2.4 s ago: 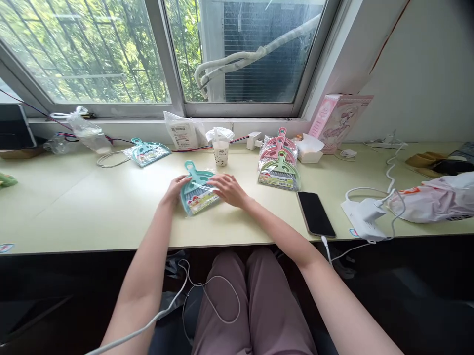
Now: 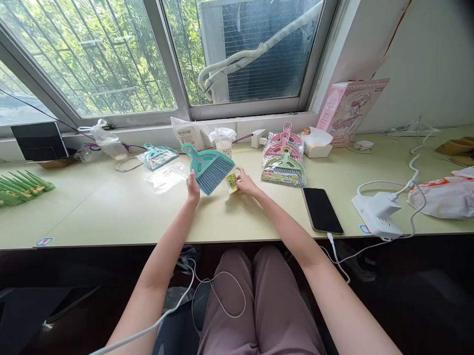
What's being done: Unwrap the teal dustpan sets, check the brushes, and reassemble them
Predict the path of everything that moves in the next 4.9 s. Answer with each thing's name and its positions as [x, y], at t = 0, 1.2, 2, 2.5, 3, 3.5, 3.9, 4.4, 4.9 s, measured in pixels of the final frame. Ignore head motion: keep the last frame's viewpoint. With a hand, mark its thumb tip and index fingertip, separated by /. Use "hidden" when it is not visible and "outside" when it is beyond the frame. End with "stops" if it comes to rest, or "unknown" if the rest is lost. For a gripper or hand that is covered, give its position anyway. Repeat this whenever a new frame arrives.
teal dustpan: [210, 167] [207, 172] [211, 192] [196, 169] [225, 181] [226, 183] [203, 168] [205, 172] [209, 173]
teal hand brush: [210, 167] [238, 177] [248, 194] [231, 193] [225, 180] [226, 182] [201, 168] [204, 171] [208, 172]
colorful label card: [232, 182] hidden [242, 201] [242, 201] [242, 201] [242, 201] [241, 193] [242, 201] [229, 187]
left hand: [199, 166]/[204, 169] [193, 170]/[194, 177] [204, 182]/[201, 183] [186, 168]/[184, 163] [221, 177]/[221, 172] [220, 176]/[219, 171] [194, 166]/[196, 166] [200, 173]/[197, 169] [207, 176]/[200, 167]
right hand: [234, 181]/[234, 170] [238, 169]/[242, 170] [248, 183]/[247, 182] [229, 176]/[230, 175] [234, 170]/[236, 165] [230, 169]/[230, 168] [237, 187]/[237, 180] [236, 201]/[231, 184] [225, 184]/[229, 184]

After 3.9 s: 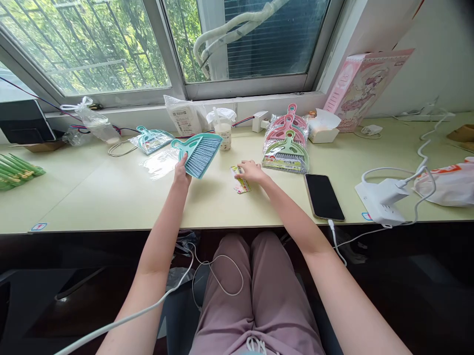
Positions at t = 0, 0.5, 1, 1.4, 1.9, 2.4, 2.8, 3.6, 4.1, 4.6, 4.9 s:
teal dustpan: [199, 152] [202, 157] [206, 158] [219, 159] [217, 158] [223, 154] [220, 167] [217, 166] [217, 155] [227, 147] [227, 148]
teal hand brush: [198, 152] [200, 156] [205, 157] [217, 156] [214, 155] [220, 151] [216, 165] [214, 164] [214, 152] [225, 144] [225, 144]
colorful label card: [240, 178] [241, 187] [227, 171] [226, 167] [223, 166] [230, 161] [228, 170] [224, 170] [224, 162] [233, 155] [233, 156]
clear plastic wrapper: [161, 163] [161, 163] [161, 163] [161, 163] [161, 163] [163, 165] [171, 176] [194, 161] [203, 139] [223, 134] [224, 138]
left hand: [190, 151]/[192, 150] [196, 157]/[194, 153] [204, 161]/[197, 152] [217, 166]/[212, 154] [218, 168]/[210, 151] [185, 161]/[185, 161] [194, 170]/[187, 169] [211, 163]/[211, 164] [185, 147]/[192, 146] [218, 160]/[215, 150] [216, 159]/[200, 147]
right hand: [235, 173]/[235, 166] [234, 188]/[229, 170] [223, 170]/[227, 170] [228, 161]/[236, 169] [224, 162]/[232, 160] [228, 159]/[233, 157] [227, 169]/[230, 166] [221, 168]/[226, 166] [221, 160]/[228, 161] [232, 157]/[236, 157] [231, 157]/[235, 158]

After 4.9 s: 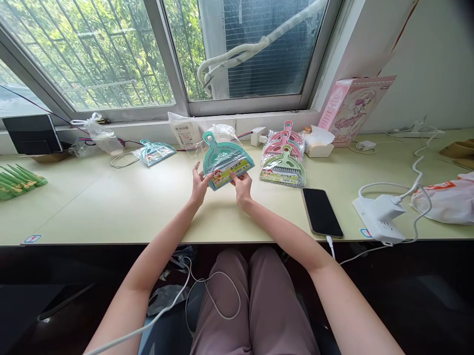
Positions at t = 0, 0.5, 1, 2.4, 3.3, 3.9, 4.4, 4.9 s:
teal dustpan: [225, 162] [234, 156] [228, 158] [218, 161] [222, 164] [197, 158] [214, 172] [220, 169]
teal hand brush: [224, 159] [233, 153] [226, 155] [216, 158] [220, 161] [195, 156] [212, 169] [218, 166]
colorful label card: [230, 172] [237, 167] [232, 170] [224, 173] [228, 173] [203, 165] [218, 180] [222, 179]
clear plastic wrapper: [221, 155] [231, 151] [228, 155] [219, 163] [223, 166] [200, 160] [214, 175] [220, 172]
left hand: [214, 173]/[200, 160] [224, 181]/[220, 164] [222, 177]/[222, 171] [216, 174]/[215, 169] [222, 181]/[221, 174] [193, 172]/[195, 167] [209, 186]/[210, 179] [214, 184]/[215, 175]
right hand: [229, 171]/[233, 172] [237, 167]/[240, 167] [234, 170]/[237, 169] [230, 165]/[231, 168] [230, 170]/[234, 169] [228, 176]/[220, 171] [227, 172]/[230, 174] unknown

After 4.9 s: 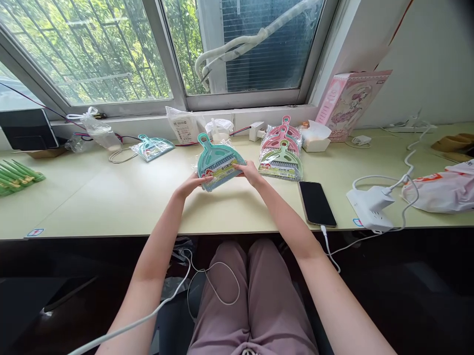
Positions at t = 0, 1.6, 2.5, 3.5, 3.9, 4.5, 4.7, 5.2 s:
teal dustpan: [218, 164] [279, 163] stops
teal hand brush: [217, 161] [279, 160] stops
colorful label card: [221, 173] [275, 171] stops
clear plastic wrapper: [219, 166] [279, 165] stops
teal dustpan: [153, 147] [153, 147] [153, 147] [170, 183] [184, 183] [199, 171] [196, 168] [194, 164]
teal hand brush: [152, 145] [152, 145] [152, 145] [168, 180] [184, 180] [198, 168] [195, 165] [192, 161]
colorful label card: [156, 151] [156, 151] [156, 151] [173, 190] [183, 191] [197, 178] [198, 176] [197, 173]
clear plastic wrapper: [153, 148] [153, 148] [153, 148] [170, 185] [185, 186] [199, 173] [196, 170] [194, 165]
left hand: [213, 177]/[214, 169] [209, 165]/[213, 170] [172, 164]/[170, 158] [159, 182]/[142, 176] [181, 180]/[172, 176] [189, 174]/[190, 167] [185, 171]/[184, 163] [186, 173]/[183, 161]

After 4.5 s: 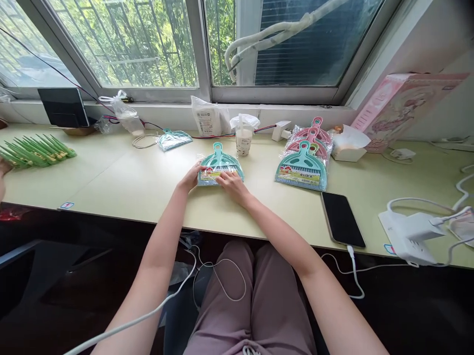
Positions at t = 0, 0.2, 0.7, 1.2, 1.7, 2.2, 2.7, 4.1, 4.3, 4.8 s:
teal dustpan: [219, 167] [217, 163] [215, 158] [216, 153] [225, 159] [226, 162] [226, 159] [205, 155] [210, 173] [213, 181]
teal hand brush: [219, 164] [216, 160] [214, 156] [215, 151] [224, 156] [224, 159] [225, 157] [246, 169] [254, 187] [253, 189]
colorful label card: [217, 174] [218, 171] [218, 168] [219, 163] [227, 170] [228, 171] [231, 170] hidden [237, 189] [237, 189]
clear plastic wrapper: [219, 169] [217, 165] [216, 160] [217, 155] [224, 159] [171, 161] stops
left hand: [209, 168]/[210, 160] [205, 165]/[204, 156] [206, 166]/[204, 154] [205, 162]/[204, 153] [205, 157]/[211, 157] [157, 164]/[163, 156] unknown
right hand: [222, 181]/[218, 183] [223, 183]/[217, 186] [220, 180]/[220, 184] [225, 170]/[225, 173] [226, 168]/[231, 168] [226, 169]/[232, 169] [229, 169]/[233, 165] [244, 158]/[249, 163] [252, 173]/[256, 174] [259, 178]/[257, 176]

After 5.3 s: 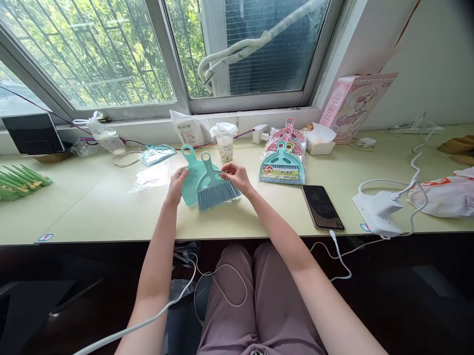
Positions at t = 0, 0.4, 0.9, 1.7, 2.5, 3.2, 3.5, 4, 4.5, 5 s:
teal dustpan: [196, 177] [215, 188] [217, 189] [192, 166] [195, 168] [208, 170] [209, 170] [209, 170] [204, 169] [205, 171]
teal hand brush: [214, 184] [215, 186] [217, 188] [191, 165] [193, 168] [206, 168] [207, 168] [208, 168] [202, 167] [204, 169]
colorful label card: [225, 195] [225, 195] [225, 195] [225, 195] [226, 176] [217, 178] [218, 179] [218, 176] [212, 175] [213, 177]
left hand: [189, 169]/[191, 168] [210, 177]/[213, 173] [211, 178]/[212, 173] [182, 166]/[181, 167] [192, 171]/[183, 168] [200, 173]/[197, 170] [211, 182]/[199, 167] [210, 180]/[200, 164] [204, 177]/[196, 169] [206, 179]/[197, 169]
right hand: [216, 170]/[222, 172] [220, 172]/[223, 163] [218, 174]/[219, 171] [232, 183]/[235, 175] [221, 178]/[222, 175] [222, 179]/[221, 181] [221, 177]/[223, 182] [217, 172]/[220, 174] [247, 164]/[251, 156] [333, 193]/[323, 185]

